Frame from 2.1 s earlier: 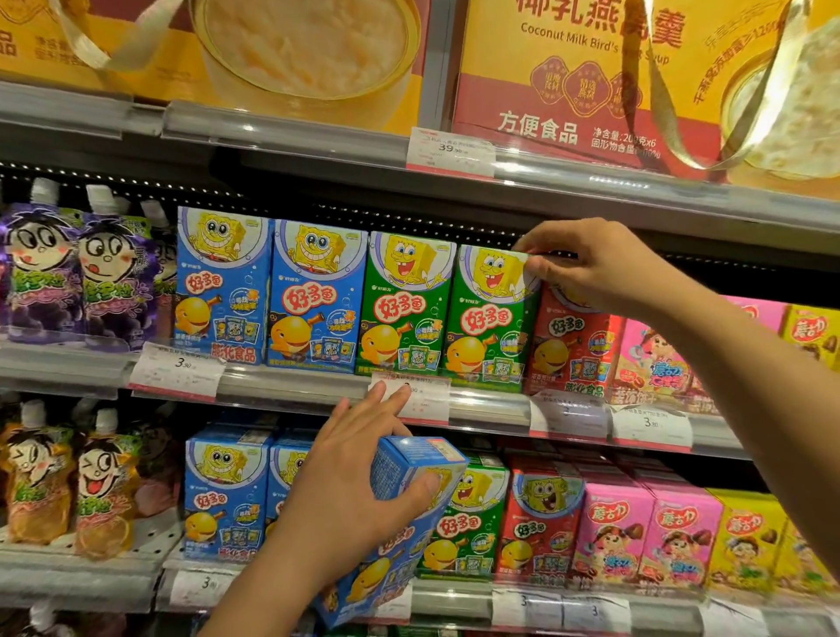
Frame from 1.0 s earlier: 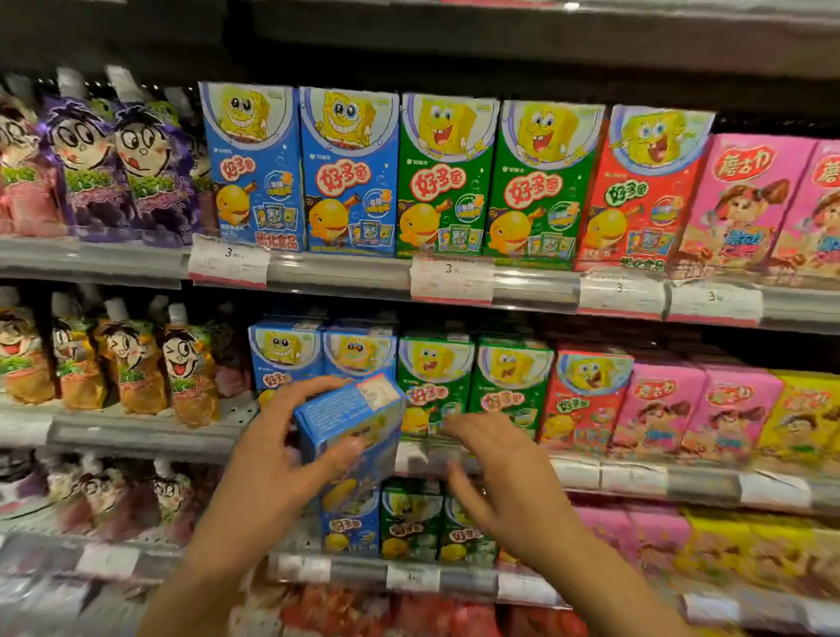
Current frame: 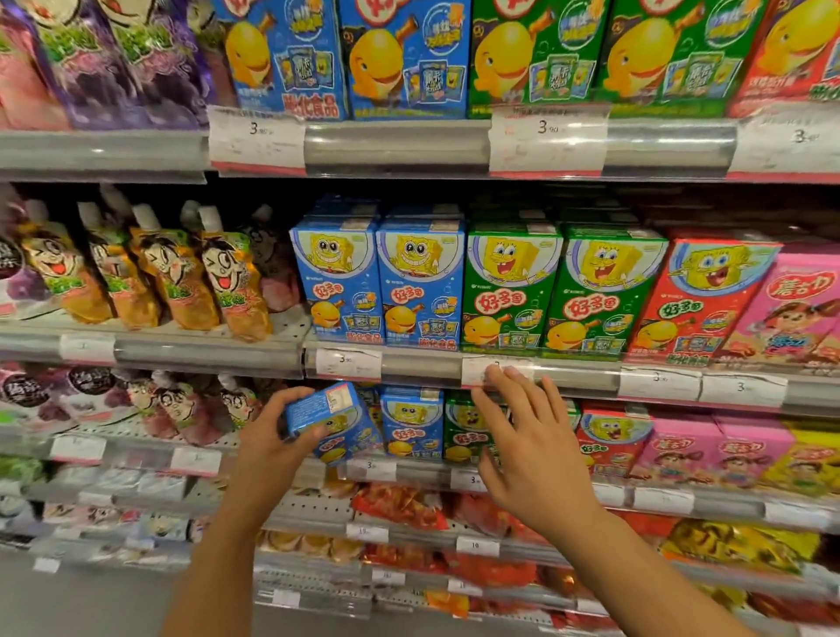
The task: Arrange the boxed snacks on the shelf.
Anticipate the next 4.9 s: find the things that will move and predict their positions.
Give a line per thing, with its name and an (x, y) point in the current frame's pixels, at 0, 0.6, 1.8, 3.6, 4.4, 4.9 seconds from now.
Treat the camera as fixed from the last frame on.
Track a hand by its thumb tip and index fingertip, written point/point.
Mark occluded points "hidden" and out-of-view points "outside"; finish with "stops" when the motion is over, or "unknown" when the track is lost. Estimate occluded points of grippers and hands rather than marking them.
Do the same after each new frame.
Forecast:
blue SpongeBob snack box: (336, 423) (350, 419) stops
red Good Luck candy bag: (400, 506) (400, 506) (400, 506) (394, 510) outside outside
left hand: (320, 431)/(315, 400) (342, 412)/(340, 382) (307, 413)/(304, 393) (330, 432)/(319, 364) (442, 607)/(453, 582) outside
right hand: (486, 455)/(481, 397) (485, 453)/(478, 396) (480, 452)/(476, 395) (409, 511)/(411, 514) outside outside

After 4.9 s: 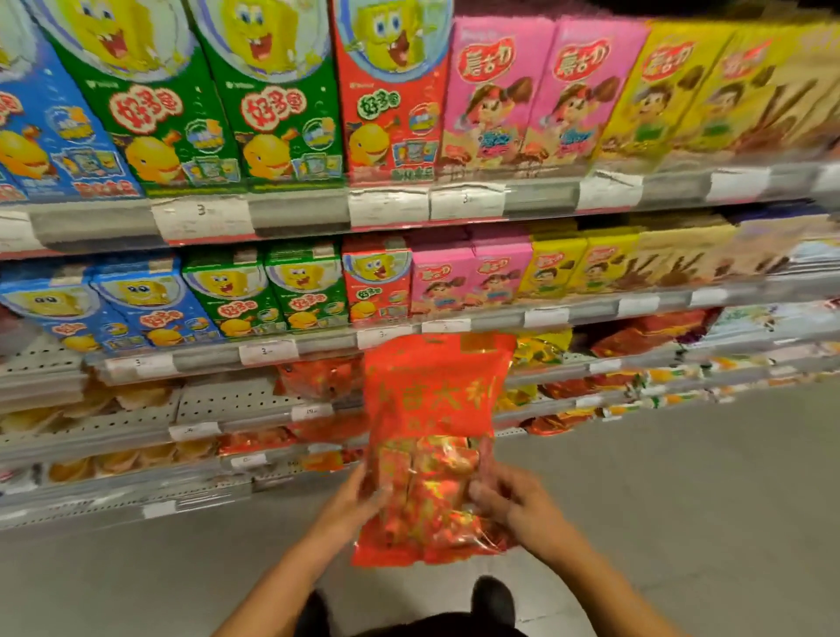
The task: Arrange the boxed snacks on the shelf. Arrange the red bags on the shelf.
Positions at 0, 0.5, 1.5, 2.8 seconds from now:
red Good Luck candy bag: (433, 449) (468, 444) (436, 441) (309, 548)
yellow orange peel candy bag: (541, 349) (541, 349) (510, 356) (495, 445)
left hand: (409, 481)/(384, 458) (480, 488)/(437, 452) (478, 461)/(411, 459) (337, 591)/(282, 570)
right hand: (469, 484)/(473, 495) (533, 463)/(531, 463) (557, 337)/(557, 333) (509, 441)/(523, 451)

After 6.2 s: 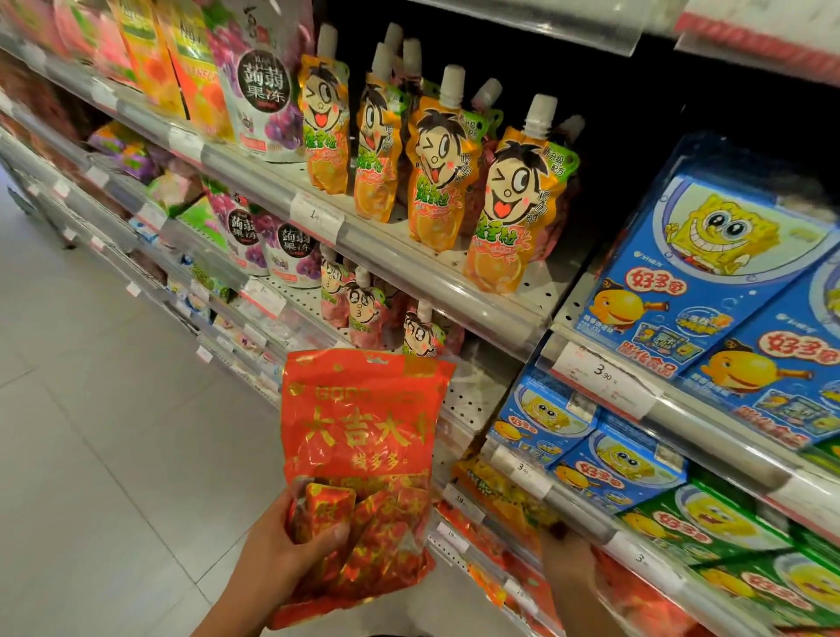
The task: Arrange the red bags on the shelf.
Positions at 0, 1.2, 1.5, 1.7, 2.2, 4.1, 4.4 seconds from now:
red Good Luck candy bag: (361, 479) outside outside outside outside outside outside
left hand: (352, 530)/(320, 477) outside outside outside outside outside outside
right hand: (533, 524)/(545, 527) outside outside outside outside outside outside

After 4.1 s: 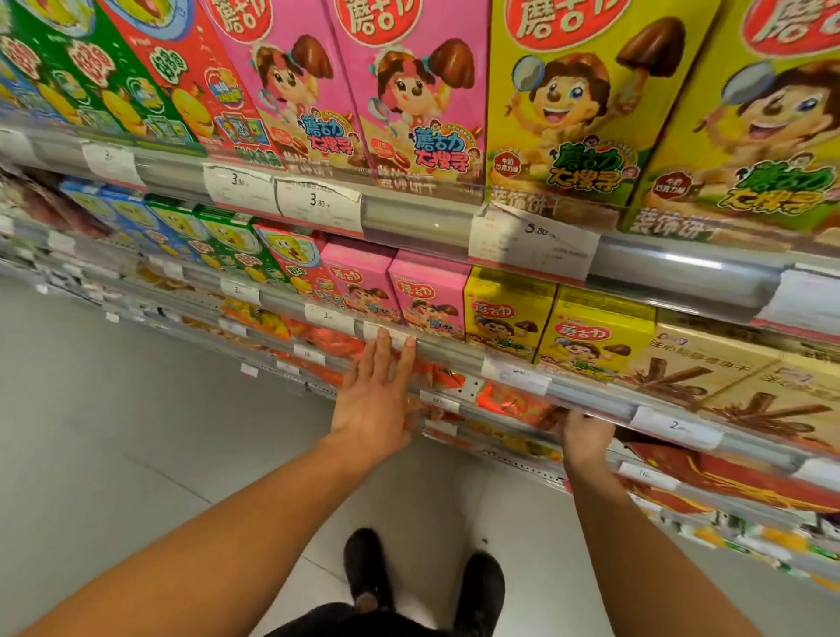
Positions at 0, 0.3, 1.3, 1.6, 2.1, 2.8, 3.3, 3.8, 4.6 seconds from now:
red Good Luck candy bag: (518, 405) (519, 403) (543, 386) stops
red candy bag with fruit pictures: hidden hidden (320, 378) (320, 378) (321, 388) (338, 381) (321, 389) (328, 376) (336, 370)
red Good Luck candy bag: (282, 357) (282, 357) (282, 357) (282, 357) (282, 357) (282, 357) (282, 357) (304, 348) (293, 356)
left hand: (416, 413)/(407, 335) (417, 411)/(408, 335) (308, 409)/(330, 396) (319, 415)/(329, 410) (333, 382)/(314, 367) (338, 365)/(328, 350) (316, 364)/(311, 352) (303, 338)/(284, 329) (284, 336)/(275, 344)
right hand: (568, 408)/(559, 404) (560, 430)/(570, 424) (371, 483)/(364, 468) (381, 457)/(379, 450) (359, 390)/(365, 383) (375, 364)/(386, 378) (363, 387)/(376, 381) (354, 382)/(356, 358) (356, 372)/(361, 355)

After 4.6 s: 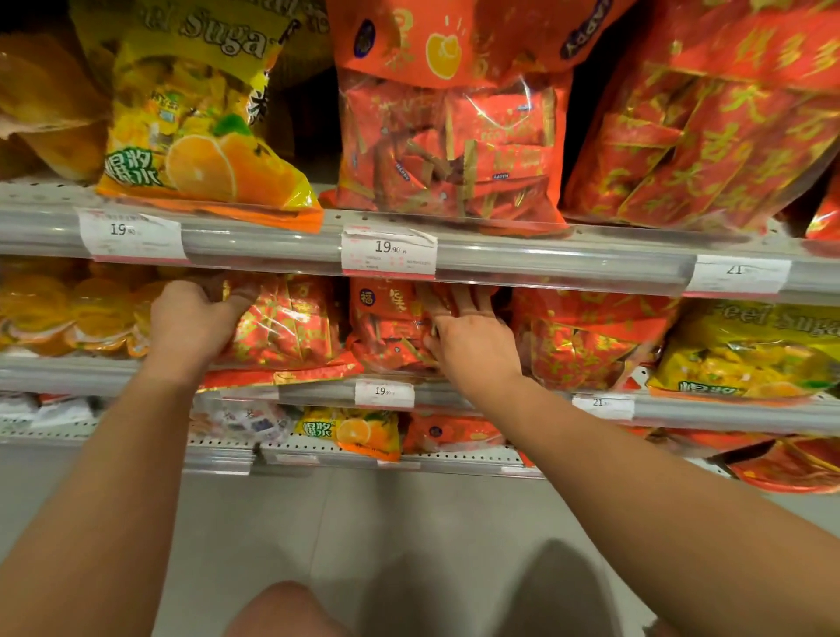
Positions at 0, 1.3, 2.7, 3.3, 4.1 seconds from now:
red Good Luck candy bag: (282, 328) (584, 401) (734, 289) (651, 358) (202, 457)
yellow orange peel candy bag: (751, 349) (751, 349) (830, 427) (779, 527) (462, 452)
left hand: (254, 290)/(228, 314) (525, 428)/(464, 396) (660, 285)/(633, 272) (569, 393)/(554, 376) (178, 507)/(157, 502)
right hand: (429, 335)/(429, 304) (628, 399)/(610, 396) outside outside (515, 434)/(558, 460)

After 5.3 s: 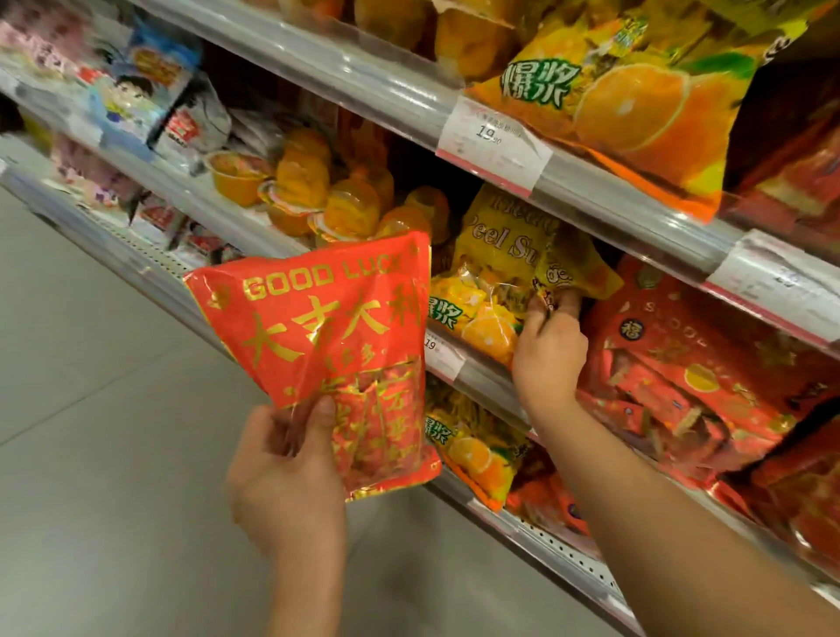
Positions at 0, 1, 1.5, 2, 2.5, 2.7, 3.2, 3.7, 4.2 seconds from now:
red Good Luck candy bag: (344, 368) (377, 374) (403, 373) (621, 449) (756, 587) (785, 614) outside outside outside
yellow orange peel candy bag: (505, 276) (516, 268) (531, 286) stops
left hand: (323, 398)/(312, 425) (361, 402)/(343, 423) (383, 401)/(370, 415) (588, 477)/(548, 483) (742, 606)/(688, 603) (730, 582)/(700, 580) outside outside outside
right hand: (544, 303)/(557, 296) (482, 308)/(485, 258) (515, 363)/(510, 325) (672, 509)/(668, 417) (792, 610)/(779, 558) outside outside outside outside

